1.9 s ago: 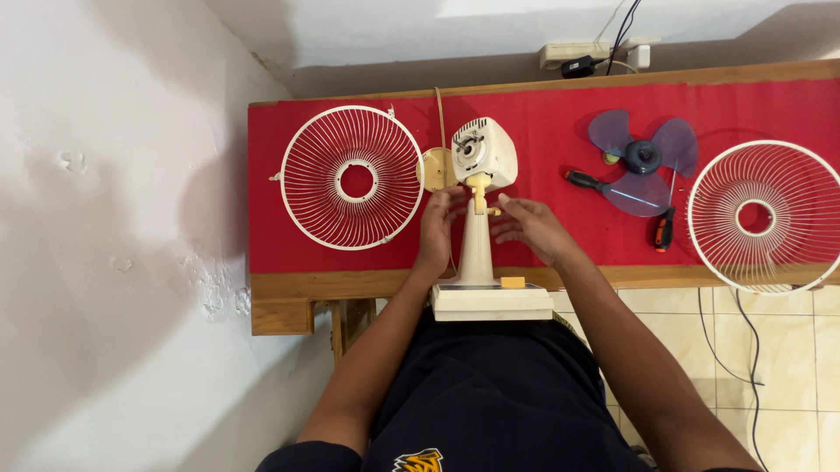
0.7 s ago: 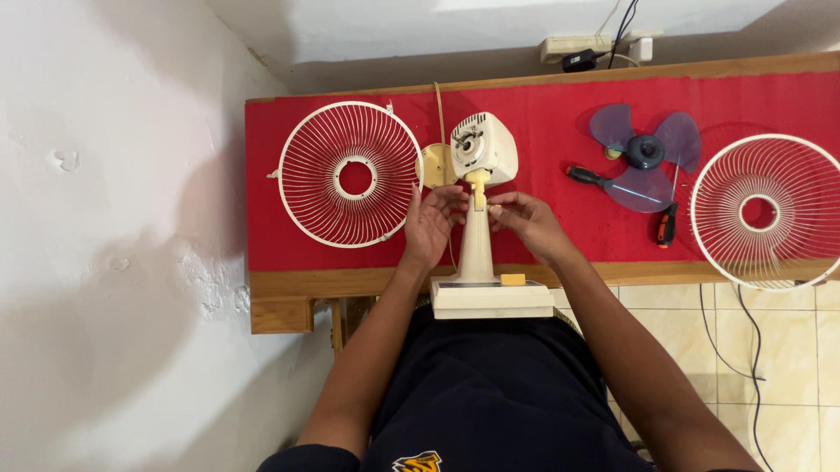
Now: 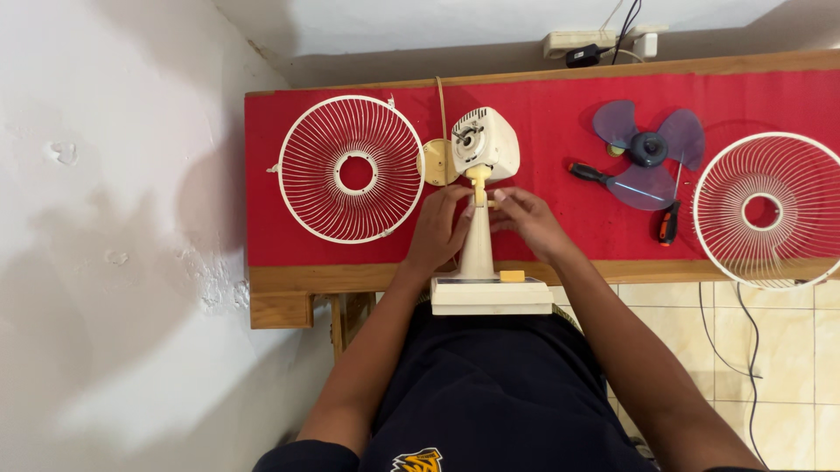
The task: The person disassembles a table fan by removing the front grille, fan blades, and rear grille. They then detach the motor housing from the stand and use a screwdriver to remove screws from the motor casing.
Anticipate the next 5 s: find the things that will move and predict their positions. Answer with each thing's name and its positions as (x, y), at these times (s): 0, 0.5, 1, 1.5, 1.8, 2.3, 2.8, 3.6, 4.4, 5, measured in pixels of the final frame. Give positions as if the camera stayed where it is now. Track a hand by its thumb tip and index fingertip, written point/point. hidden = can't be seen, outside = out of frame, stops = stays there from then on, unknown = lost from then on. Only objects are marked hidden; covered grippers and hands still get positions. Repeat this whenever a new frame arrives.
yellow wing-head bolt: (496, 203) (498, 202) (501, 201) (504, 203) (498, 203) (498, 202) (501, 203) (504, 203) (590, 195) (579, 200)
left hand: (472, 211)/(469, 194) (478, 234)/(470, 189) (478, 236)/(470, 189) (485, 240)/(474, 189) stops
right hand: (502, 198)/(491, 194) (498, 201)/(495, 191) (498, 203)/(495, 196) (500, 206)/(499, 191) (498, 199)/(496, 197) (499, 203)/(494, 203) (496, 206)/(495, 200) (500, 210)/(503, 207) (584, 196)/(600, 191) (645, 234)/(688, 230)

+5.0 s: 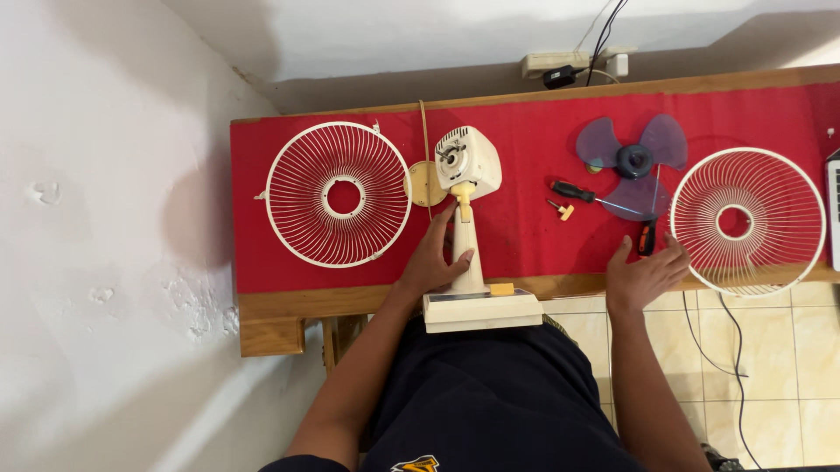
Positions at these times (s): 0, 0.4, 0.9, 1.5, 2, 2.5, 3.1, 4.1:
cream table fan body (motor and stand): (465, 235) (465, 234) (466, 235) (467, 236) (467, 234) (474, 232) (484, 233) (496, 234)
black and orange screwdriver: (587, 195) (587, 195) (587, 195) (581, 195) (548, 175) (512, 198) (528, 207) (543, 195)
left hand: (472, 256)/(456, 200) (473, 256)/(455, 202) (473, 256)/(457, 202) (474, 257)/(457, 204) (480, 226)/(473, 205) (494, 228)/(472, 202) (493, 253)/(469, 204) (488, 254)/(467, 226)
right hand: (628, 240)/(668, 234) (631, 234)/(652, 231) (606, 239)/(644, 231) (586, 205)/(590, 182) (553, 173)/(560, 149) (522, 188)/(525, 160) (542, 191)/(559, 170) (562, 189)/(590, 169)

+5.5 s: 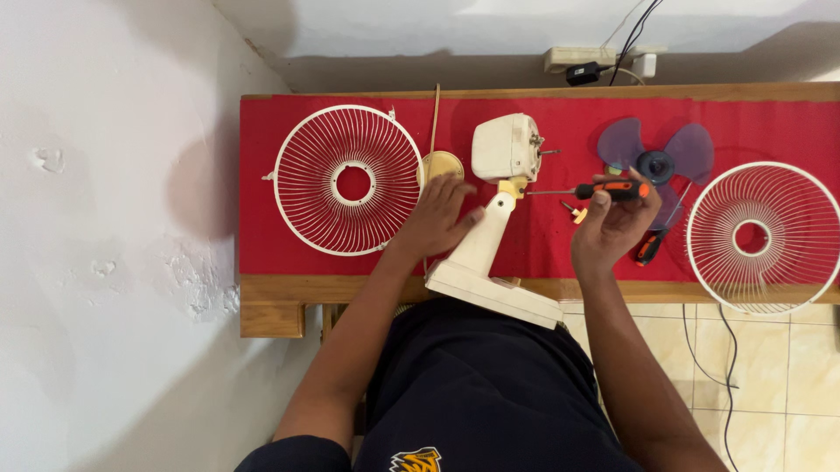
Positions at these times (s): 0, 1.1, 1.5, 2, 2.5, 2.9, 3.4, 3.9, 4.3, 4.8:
black and orange screwdriver: (591, 191) (575, 186) (558, 179) (553, 184) (556, 181) (554, 176) (556, 173) stops
left hand: (483, 217)/(465, 188) (472, 213)/(460, 172) (467, 203)/(459, 174) stops
right hand: (599, 190)/(630, 174) (567, 179)/(609, 162) (559, 163)/(572, 155) (554, 169)/(569, 158) (562, 168)/(573, 144) (569, 166)/(579, 149) (574, 168)/(584, 154) (561, 166)/(588, 150) (570, 166)/(592, 148) (577, 164)/(598, 143)

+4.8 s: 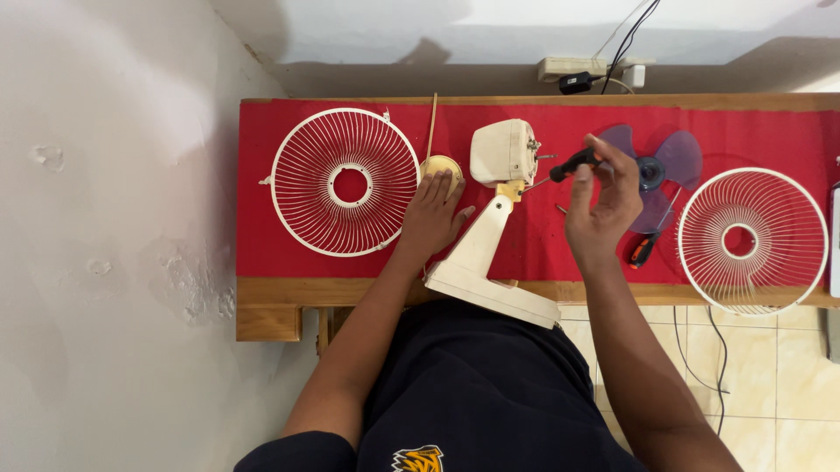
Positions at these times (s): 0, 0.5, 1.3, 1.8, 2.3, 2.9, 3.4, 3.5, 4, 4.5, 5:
black and orange screwdriver: (560, 172) (560, 171) (551, 202) (549, 202) (596, 223) (570, 206) (556, 209) stops
small dark screw: hidden (521, 191) (521, 191) (524, 185) (570, 196) hidden hidden hidden (570, 207) stops
left hand: (472, 208)/(459, 178) (472, 208)/(459, 177) (473, 208)/(460, 178) (472, 208)/(460, 177) (473, 209)/(460, 177) (473, 210)/(462, 178) (473, 198)/(465, 176) (478, 195)/(470, 177) (492, 208)/(487, 197) (487, 201)/(487, 198) (485, 148)/(459, 92)
right hand: (575, 164)/(594, 142) (568, 164)/(592, 143) (515, 196)/(529, 187) (525, 190)/(531, 186) (572, 195)/(580, 198) (561, 187)/(594, 155) (547, 192)/(572, 171) (528, 207)/(545, 204) (488, 221)/(481, 219) (483, 224)/(485, 209) (465, 224)/(480, 195)

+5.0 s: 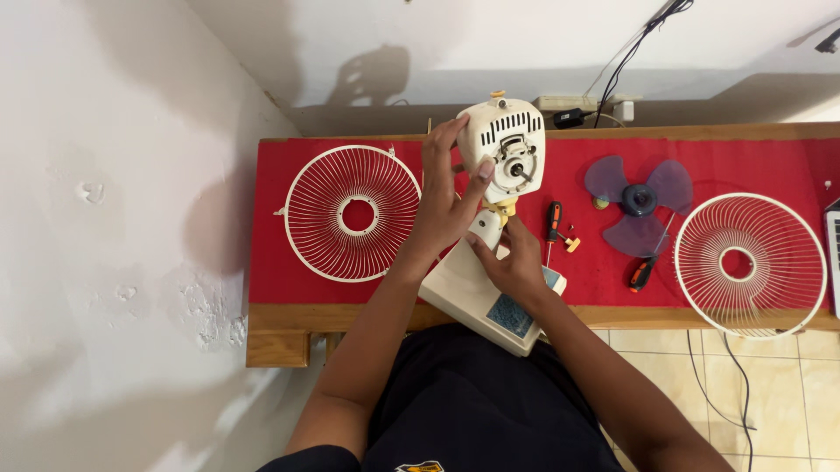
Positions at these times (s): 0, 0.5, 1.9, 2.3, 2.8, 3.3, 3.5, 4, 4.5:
black and orange screwdriver: (553, 232) (553, 232) (558, 227) (586, 208) (596, 216) (586, 208) (594, 209) (570, 232) (564, 239)
left hand: (489, 165)/(463, 117) (462, 172)/(447, 126) (469, 183)/(454, 137) (467, 186)/(455, 138) (481, 191)/(469, 141) (490, 189)/(475, 138) (497, 189)/(480, 140) (526, 205)/(491, 143) (526, 209)/(497, 145)
right hand: (471, 239)/(485, 212) (462, 240)/(480, 221) (552, 222)/(578, 211) (580, 203)/(617, 182) (602, 224)/(661, 226) (601, 216)/(651, 220) (611, 216)/(659, 224) (574, 243)/(607, 241) (568, 260)/(615, 260)

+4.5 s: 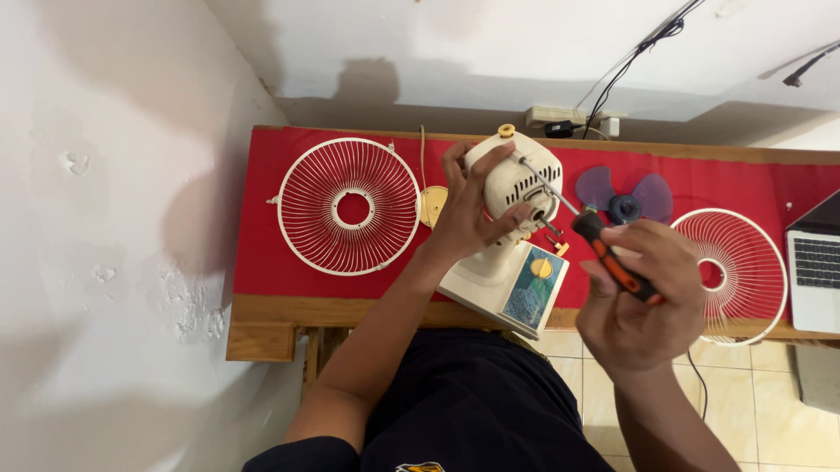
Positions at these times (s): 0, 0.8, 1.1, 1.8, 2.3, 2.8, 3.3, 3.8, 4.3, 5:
cream table fan body (motor and stand): (507, 233) (506, 233) (506, 233) (507, 234) (508, 234) (502, 233) (499, 231) (498, 232) (491, 229) (487, 226)
black and orange screwdriver: (591, 228) (621, 228) (618, 231) (618, 234) (598, 243) (558, 236) (553, 234) (545, 239) (535, 285) (532, 292)
left hand: (530, 209)/(505, 145) (528, 214)/(503, 147) (529, 213)/(504, 148) (529, 215)/(504, 148) (533, 218)/(506, 150) (489, 197)/(496, 150) (490, 197)/(490, 159) (490, 194)/(490, 162) (490, 211)/(495, 182) (486, 222)/(485, 186)
right hand: (582, 254)/(630, 253) (651, 240)/(671, 244) (648, 246)/(663, 253) (647, 249)/(664, 253) (605, 264)/(641, 266) (547, 277)/(577, 262) (545, 278)/(592, 268) (554, 319)/(576, 289) (528, 337)/(548, 325) (552, 320)/(537, 289)

